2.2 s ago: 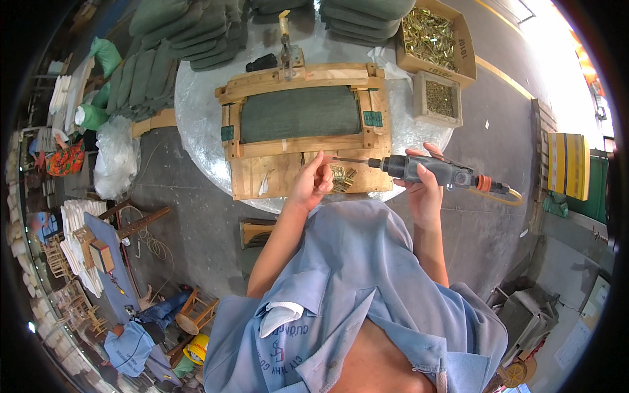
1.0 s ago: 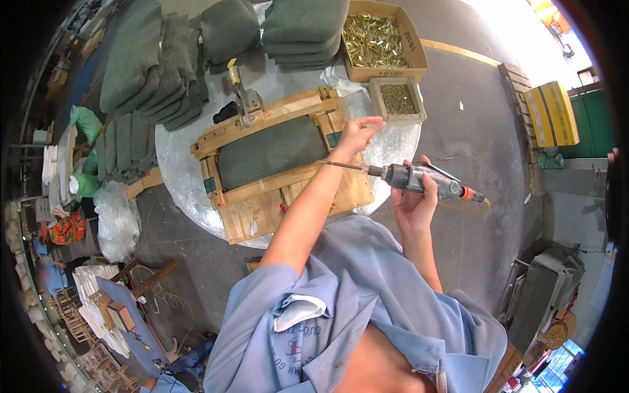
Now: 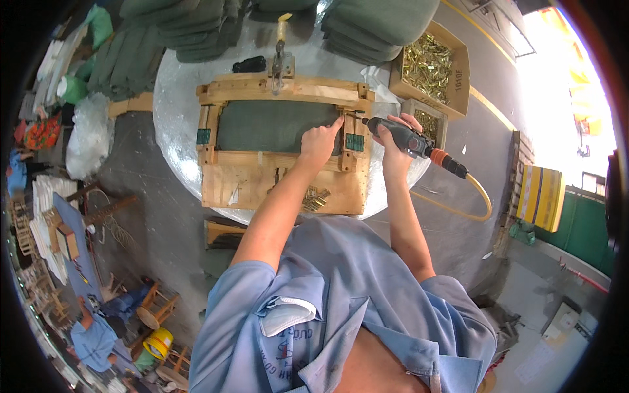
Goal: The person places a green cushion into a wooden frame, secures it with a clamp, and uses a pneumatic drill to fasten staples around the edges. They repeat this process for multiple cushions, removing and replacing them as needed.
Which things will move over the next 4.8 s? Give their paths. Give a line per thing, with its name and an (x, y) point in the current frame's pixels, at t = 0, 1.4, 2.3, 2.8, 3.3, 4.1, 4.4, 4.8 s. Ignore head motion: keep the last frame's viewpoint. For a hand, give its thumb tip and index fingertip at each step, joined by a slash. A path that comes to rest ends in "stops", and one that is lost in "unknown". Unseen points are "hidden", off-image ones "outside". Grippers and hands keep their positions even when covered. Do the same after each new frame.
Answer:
grey pneumatic screwdriver: (410, 140) (419, 187) (405, 245) (414, 229) (420, 204) (422, 183) (419, 178) (417, 172)
left hand: (324, 135)/(341, 117) (272, 154)/(288, 149) (292, 148)/(320, 146) (315, 165)/(320, 167) (318, 163)/(322, 163) (326, 155)/(328, 156) (324, 151)/(327, 154) (326, 146)/(331, 144)
right hand: (381, 127)/(403, 116) (393, 172)/(422, 155) (373, 235)/(405, 210) (384, 217)/(412, 194) (395, 197)/(418, 175) (405, 175)/(421, 158) (408, 171)/(420, 154) (415, 164)/(421, 153)

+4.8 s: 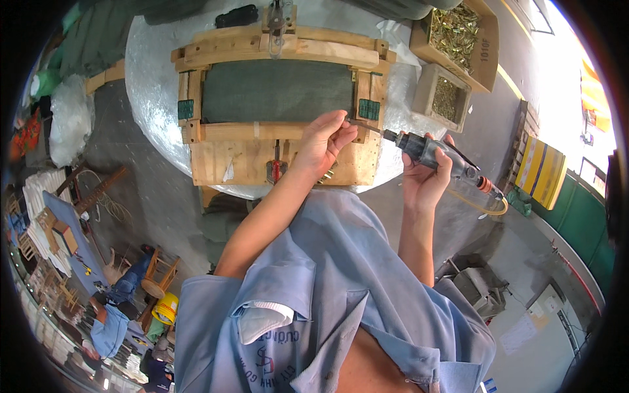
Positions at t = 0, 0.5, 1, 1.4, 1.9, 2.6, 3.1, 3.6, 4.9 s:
grey pneumatic screwdriver: (440, 157) (450, 118) (431, 102) (424, 80) (436, 99) (432, 94) (428, 77) (423, 85) (423, 100)
left hand: (337, 115)/(343, 113) (347, 89)/(347, 83) (346, 96)/(351, 87) stops
right hand: (441, 150)/(446, 134) (419, 102)/(443, 88) (390, 89)/(417, 72) (376, 75)/(400, 56) (391, 82)/(419, 67) (388, 80)/(416, 65) (380, 70)/(405, 52) (376, 76)/(398, 60) (383, 86)/(410, 69)

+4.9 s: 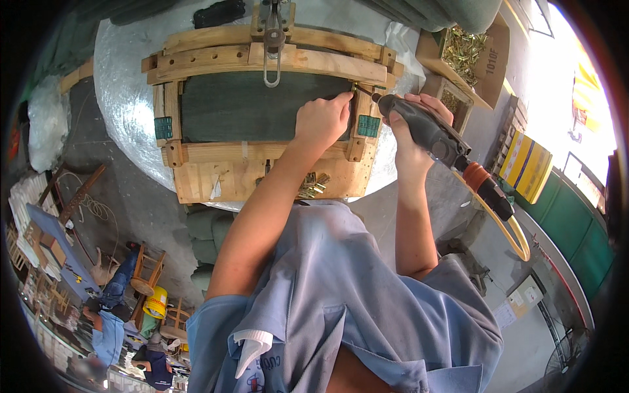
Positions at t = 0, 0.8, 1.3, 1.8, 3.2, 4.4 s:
grey pneumatic screwdriver: (432, 135) (431, 141) (427, 143) (421, 130) (365, 256) (305, 276)
right hand: (391, 113)/(423, 96) (386, 120)/(413, 101) (386, 124)/(413, 104) (386, 120)/(382, 99) (329, 244)/(365, 225) (275, 264)/(322, 239)

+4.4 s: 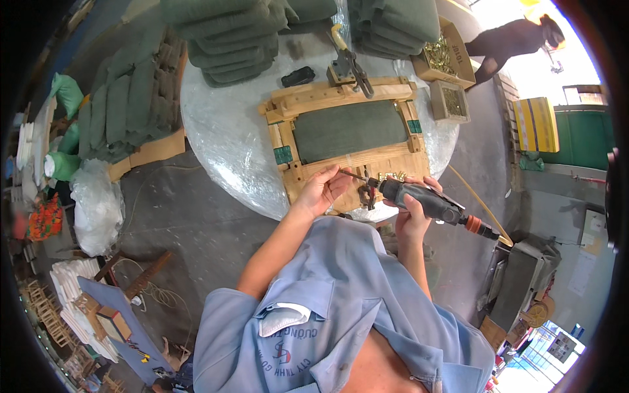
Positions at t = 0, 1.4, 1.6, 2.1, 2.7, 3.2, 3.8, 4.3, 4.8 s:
grey pneumatic screwdriver: (428, 201) (366, 127) (351, 122) (343, 121) (329, 104) (351, 120) (387, 171) (385, 166) (385, 149)
left hand: (332, 166)/(343, 169) (295, 151)/(295, 130) (297, 148)/(296, 130) (302, 145)/(299, 130) (293, 148)/(295, 139) (269, 162)/(285, 155) (276, 143)/(306, 135) (287, 155)/(303, 156) (290, 160)/(296, 161)
right hand: (408, 196)/(426, 175) (327, 127)/(345, 103) (317, 125)/(332, 101) (313, 124)/(324, 102) (297, 115)/(306, 94) (317, 125)/(333, 99) (351, 171)/(372, 138) (350, 167)/(369, 133) (354, 154)/(368, 122)

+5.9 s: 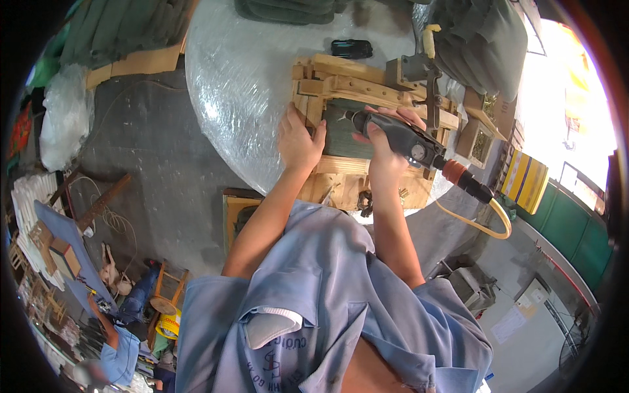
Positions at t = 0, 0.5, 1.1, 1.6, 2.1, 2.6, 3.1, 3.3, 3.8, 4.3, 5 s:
grey pneumatic screwdriver: (408, 142) (396, 136) (381, 120) (484, 222) (487, 174) (486, 173) (487, 172) (485, 175) (478, 175) (480, 170) (476, 147)
left hand: (323, 124)/(289, 104) (324, 123)/(290, 103) (324, 117)/(292, 98) (310, 113)/(275, 103) stops
right hand: (374, 125)/(403, 108) (360, 124)/(389, 104) (345, 109)/(364, 83) (461, 192)/(477, 188) (460, 153)/(479, 151) (457, 155)/(478, 152) (458, 156)/(478, 151) (455, 158)/(475, 153) (449, 160)/(457, 149) (453, 156)/(458, 143) (481, 149)/(475, 139)

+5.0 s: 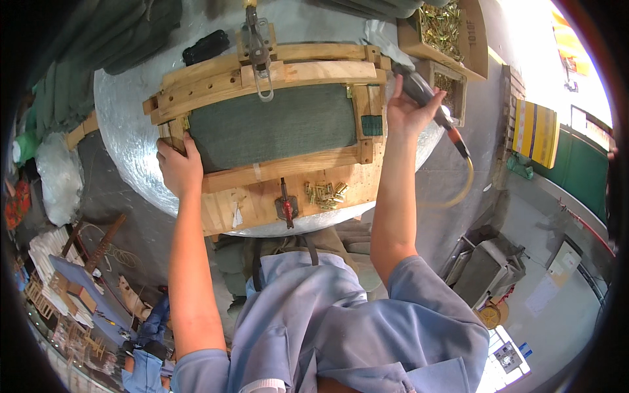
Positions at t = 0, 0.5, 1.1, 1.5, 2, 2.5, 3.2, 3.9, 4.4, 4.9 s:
grey pneumatic screwdriver: (423, 95) (395, 98) (400, 117) (404, 135) stops
green cushion: (272, 126) (272, 126) (272, 126) (272, 126) (272, 126) (272, 126) (267, 116) (287, 130) (290, 221) (274, 193)
curved wooden template bar: (267, 79) (267, 79) (267, 79) (267, 79) (267, 79) (284, 120) (135, 158) (136, 149) (109, 206) (109, 206)
yellow-handled toggle clamp: (258, 47) (258, 47) (266, 25) (245, 6) (245, 6) (245, 6) (245, 6) (245, 6) (245, 6) hidden
left hand: (188, 135)/(160, 140) (189, 138)/(161, 143) (195, 136)/(165, 141) (194, 136)/(165, 141) (197, 121)/(156, 115) (224, 151)/(206, 125) (134, 175)/(154, 173) (145, 163)/(143, 166) (185, 177)/(197, 136) (155, 210)/(209, 141)
right hand: (443, 97)/(433, 87) (409, 114)/(391, 110) outside (297, 56)/(289, 55) (292, 234)/(290, 233) (314, 254)/(313, 249) (279, 170)/(289, 160) (308, 143)/(324, 137) (299, 318)/(351, 291) (354, 235)/(343, 213)

